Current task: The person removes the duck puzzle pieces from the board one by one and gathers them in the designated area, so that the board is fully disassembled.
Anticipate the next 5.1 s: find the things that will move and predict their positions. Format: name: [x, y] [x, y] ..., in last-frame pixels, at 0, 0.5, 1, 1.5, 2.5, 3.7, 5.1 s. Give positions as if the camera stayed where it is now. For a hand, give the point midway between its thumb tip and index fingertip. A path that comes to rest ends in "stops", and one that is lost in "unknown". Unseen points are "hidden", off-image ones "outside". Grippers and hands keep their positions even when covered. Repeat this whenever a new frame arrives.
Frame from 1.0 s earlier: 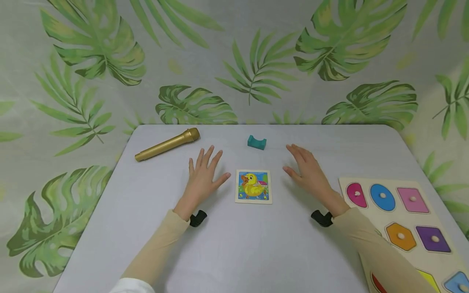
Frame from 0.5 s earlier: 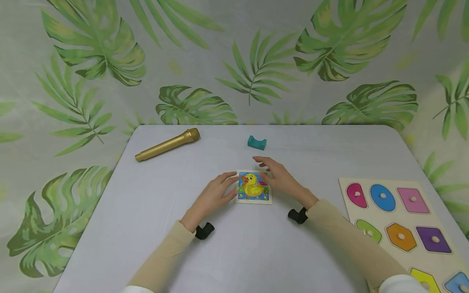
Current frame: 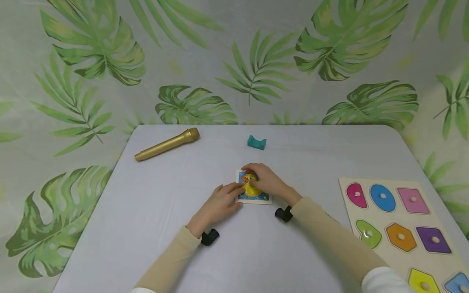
blue puzzle piece with orange duck beak: [243, 177] [243, 178] [243, 177] [243, 177] [259, 170] [281, 173] [281, 172]
right hand: [248, 175] [245, 178] [246, 176] [245, 174] [262, 166] [283, 169] [254, 178]

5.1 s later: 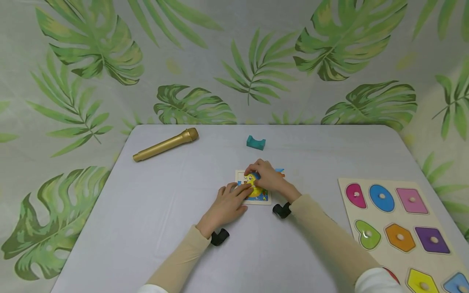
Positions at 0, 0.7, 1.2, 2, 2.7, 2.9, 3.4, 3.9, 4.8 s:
puzzle piece with yellow duck head: [251, 177] [251, 177] [260, 173] [292, 172] stops
blue and green corner puzzle piece: [262, 177] [262, 177] [262, 177] [262, 177] [262, 177] [262, 177] [262, 178] [263, 178] [272, 175]
right hand: [253, 178] [255, 173] [262, 167] [295, 168] [290, 169] [279, 170] [265, 180] [265, 179] [274, 171]

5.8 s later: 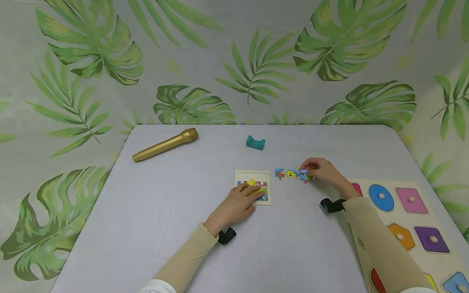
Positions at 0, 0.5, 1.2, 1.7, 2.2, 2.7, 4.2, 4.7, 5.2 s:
puzzle piece with duck tail and pink patch: [262, 186] [262, 186] [262, 186] [262, 186] [262, 185] [272, 184] [305, 186] stops
right hand: [307, 171] [306, 171] [272, 179] [266, 184] [265, 182] [276, 178] [307, 181] [282, 180] [262, 181]

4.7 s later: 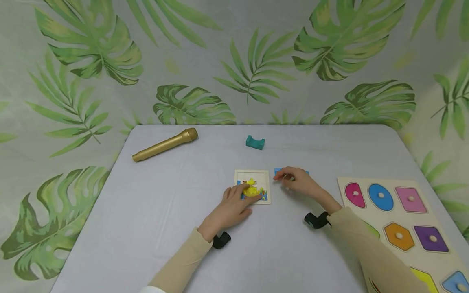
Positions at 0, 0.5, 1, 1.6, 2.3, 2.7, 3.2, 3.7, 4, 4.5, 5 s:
yellow duck body puzzle piece: [251, 186] [251, 186] [251, 185] [250, 185] [276, 182] [292, 182] stops
right hand: [281, 180] [261, 181] [257, 182] [254, 181] [279, 176] [295, 176] [296, 177] [296, 178] [296, 181] [287, 178] [259, 183]

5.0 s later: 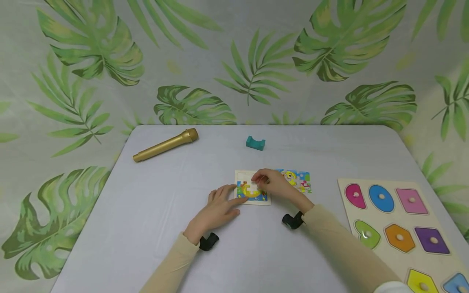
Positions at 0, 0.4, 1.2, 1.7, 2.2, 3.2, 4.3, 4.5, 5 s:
blue puzzle piece with yellow duck chest: [242, 186] [243, 186] [243, 185] [267, 182] [280, 183] [279, 184] hidden hidden hidden
left hand: [246, 204] [246, 205] [246, 204] [246, 204] [246, 204] [246, 203] [256, 206] stops
right hand: [259, 183] [250, 183] [248, 181] [271, 177] [284, 179] [282, 182] [264, 191] stops

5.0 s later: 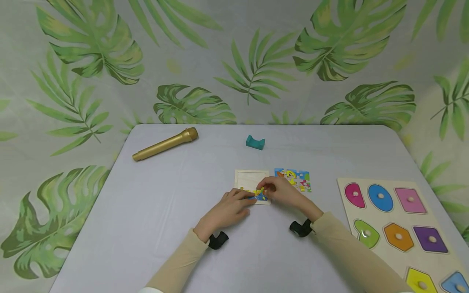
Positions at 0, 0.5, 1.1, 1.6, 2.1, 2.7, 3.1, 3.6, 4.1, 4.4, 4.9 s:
corner puzzle piece with blue water: [261, 195] [274, 192] [304, 196] [308, 199] stops
puzzle piece with duck belly and water: [252, 195] [252, 195] [252, 195] [252, 195] [252, 195] [252, 195] [252, 195] [252, 194] [252, 194] [265, 193] [290, 194]
left hand: [256, 204] [256, 204] [256, 205] [256, 204] [256, 204] [246, 202] stops
right hand: [265, 191] [277, 186] [306, 190] [309, 193] [308, 192] [278, 188] [263, 190] [258, 191] [257, 190] [269, 187] [293, 188]

